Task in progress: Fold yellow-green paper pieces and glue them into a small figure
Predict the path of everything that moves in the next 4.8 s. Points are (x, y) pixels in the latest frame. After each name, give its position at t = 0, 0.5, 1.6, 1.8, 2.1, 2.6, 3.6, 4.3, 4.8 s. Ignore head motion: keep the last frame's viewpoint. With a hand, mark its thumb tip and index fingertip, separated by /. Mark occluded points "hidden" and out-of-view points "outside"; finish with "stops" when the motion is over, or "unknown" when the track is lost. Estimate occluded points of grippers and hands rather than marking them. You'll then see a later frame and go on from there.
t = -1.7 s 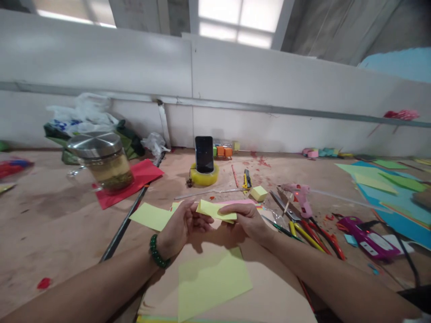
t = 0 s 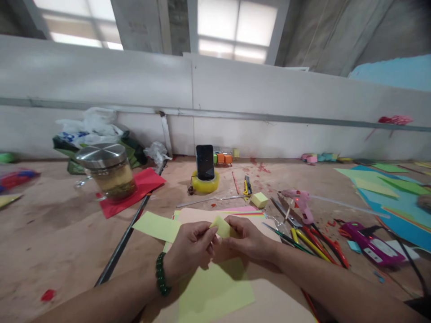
small folded yellow-green paper: (221, 227) (221, 226) (218, 214) (218, 213) (218, 212) (217, 211) (221, 213) (216, 235) (221, 234)
left hand: (221, 227)/(217, 244) (222, 226)/(217, 244) (216, 214)/(208, 227) (217, 213)/(208, 226) (218, 218)/(210, 227) (216, 216)/(209, 226) (222, 226)/(214, 232) (231, 244)/(224, 261) (238, 248)/(227, 263)
right hand: (221, 242)/(222, 237) (220, 241)/(222, 237) (238, 212)/(225, 206) (236, 225)/(225, 205) (231, 219)/(226, 204) (231, 211)/(226, 200) (231, 212)/(234, 197) (227, 232)/(224, 215) (218, 236)/(221, 235)

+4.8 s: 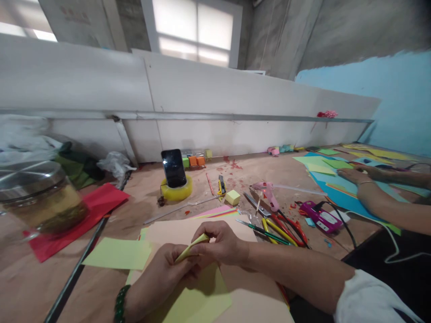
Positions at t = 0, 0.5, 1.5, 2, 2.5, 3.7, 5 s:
small folded yellow-green paper: (192, 247) (189, 246) (194, 244) (200, 245) (201, 245) (202, 243) (202, 240)
left hand: (209, 258)/(200, 276) (207, 254)/(200, 270) (198, 241)/(202, 252) (192, 261)/(198, 255) (194, 262)/(193, 276) (192, 263)/(194, 269) (192, 265)/(193, 272)
right hand: (187, 250)/(193, 247) (193, 239)/(195, 243) (194, 227)/(204, 230) (203, 230)/(211, 233) (206, 230)/(205, 219) (202, 236)/(206, 228) (208, 224)/(212, 222)

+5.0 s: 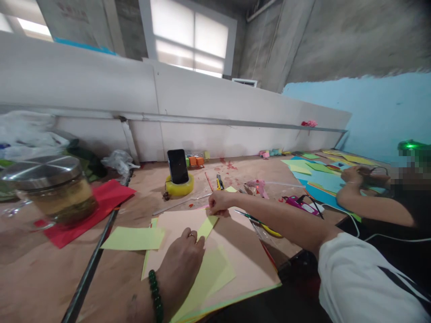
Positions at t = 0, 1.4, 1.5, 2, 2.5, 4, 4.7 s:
small folded yellow-green paper: (207, 227) (207, 228) (208, 227) (203, 236) (207, 227) stops
left hand: (200, 245)/(201, 252) (199, 250)/(203, 248) (199, 250)/(204, 250) (198, 251)/(202, 251) (200, 250)/(202, 248) (198, 249)/(208, 245) (201, 243)/(201, 234)
right hand: (211, 215)/(214, 213) (213, 216)/(218, 214) (211, 216)/(214, 214) (199, 237)/(203, 232) (211, 212)/(214, 210) (201, 228)/(203, 221) (216, 235)/(206, 217)

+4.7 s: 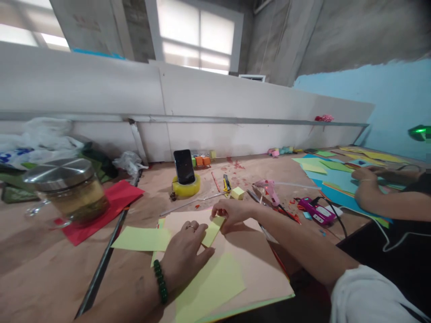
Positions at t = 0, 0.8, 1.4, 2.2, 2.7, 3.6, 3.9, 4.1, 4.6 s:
small folded yellow-green paper: (212, 231) (208, 227) (210, 225) (202, 224) (206, 238) (217, 234) (215, 232) (212, 229) (204, 227)
left hand: (207, 244)/(207, 235) (202, 234)/(213, 226) (212, 248)/(211, 257) (192, 226)/(198, 208) (196, 232)/(206, 219) (201, 236)/(204, 243) (199, 234)/(204, 227) (196, 234)/(202, 226) (202, 240)/(201, 247)
right hand: (223, 236)/(212, 218) (218, 220)/(212, 207) (221, 218)/(213, 200) (218, 215)/(214, 205) (216, 230)/(206, 233) (218, 226)/(206, 226) (218, 213)/(211, 211) (220, 218)/(215, 222) (219, 238)/(209, 246)

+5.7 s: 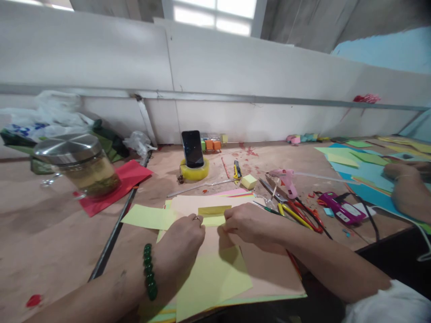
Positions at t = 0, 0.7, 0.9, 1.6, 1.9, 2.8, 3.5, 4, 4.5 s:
small folded yellow-green paper: (214, 216) (214, 216) (217, 216) (209, 202) (210, 201) (205, 204) (210, 213) (203, 204) (211, 206)
left hand: (202, 239)/(202, 246) (197, 237)/(199, 246) (205, 223)/(204, 229) (212, 224)/(207, 188) (202, 208)/(195, 180) (204, 212)/(207, 193) (212, 209)/(215, 213) (204, 202)/(208, 200) unknown

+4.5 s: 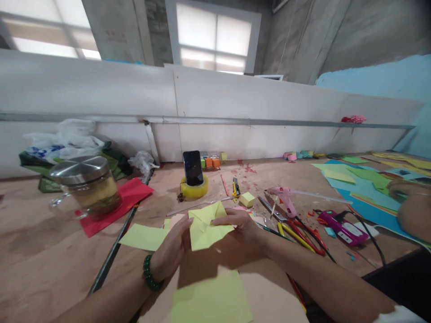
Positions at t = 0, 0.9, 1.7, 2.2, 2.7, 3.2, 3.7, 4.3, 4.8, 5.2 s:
small folded yellow-green paper: (209, 226) (209, 225) (212, 218) (208, 216) (208, 216) (208, 219) stops
right hand: (219, 231)/(210, 226) (221, 231)/(209, 225) (219, 226)/(213, 221) (216, 224)/(214, 224) (214, 225)/(221, 206) (214, 222)/(213, 221) (213, 224)/(213, 212) (213, 224)/(212, 212) (214, 224)/(211, 211) (213, 224)/(209, 218)

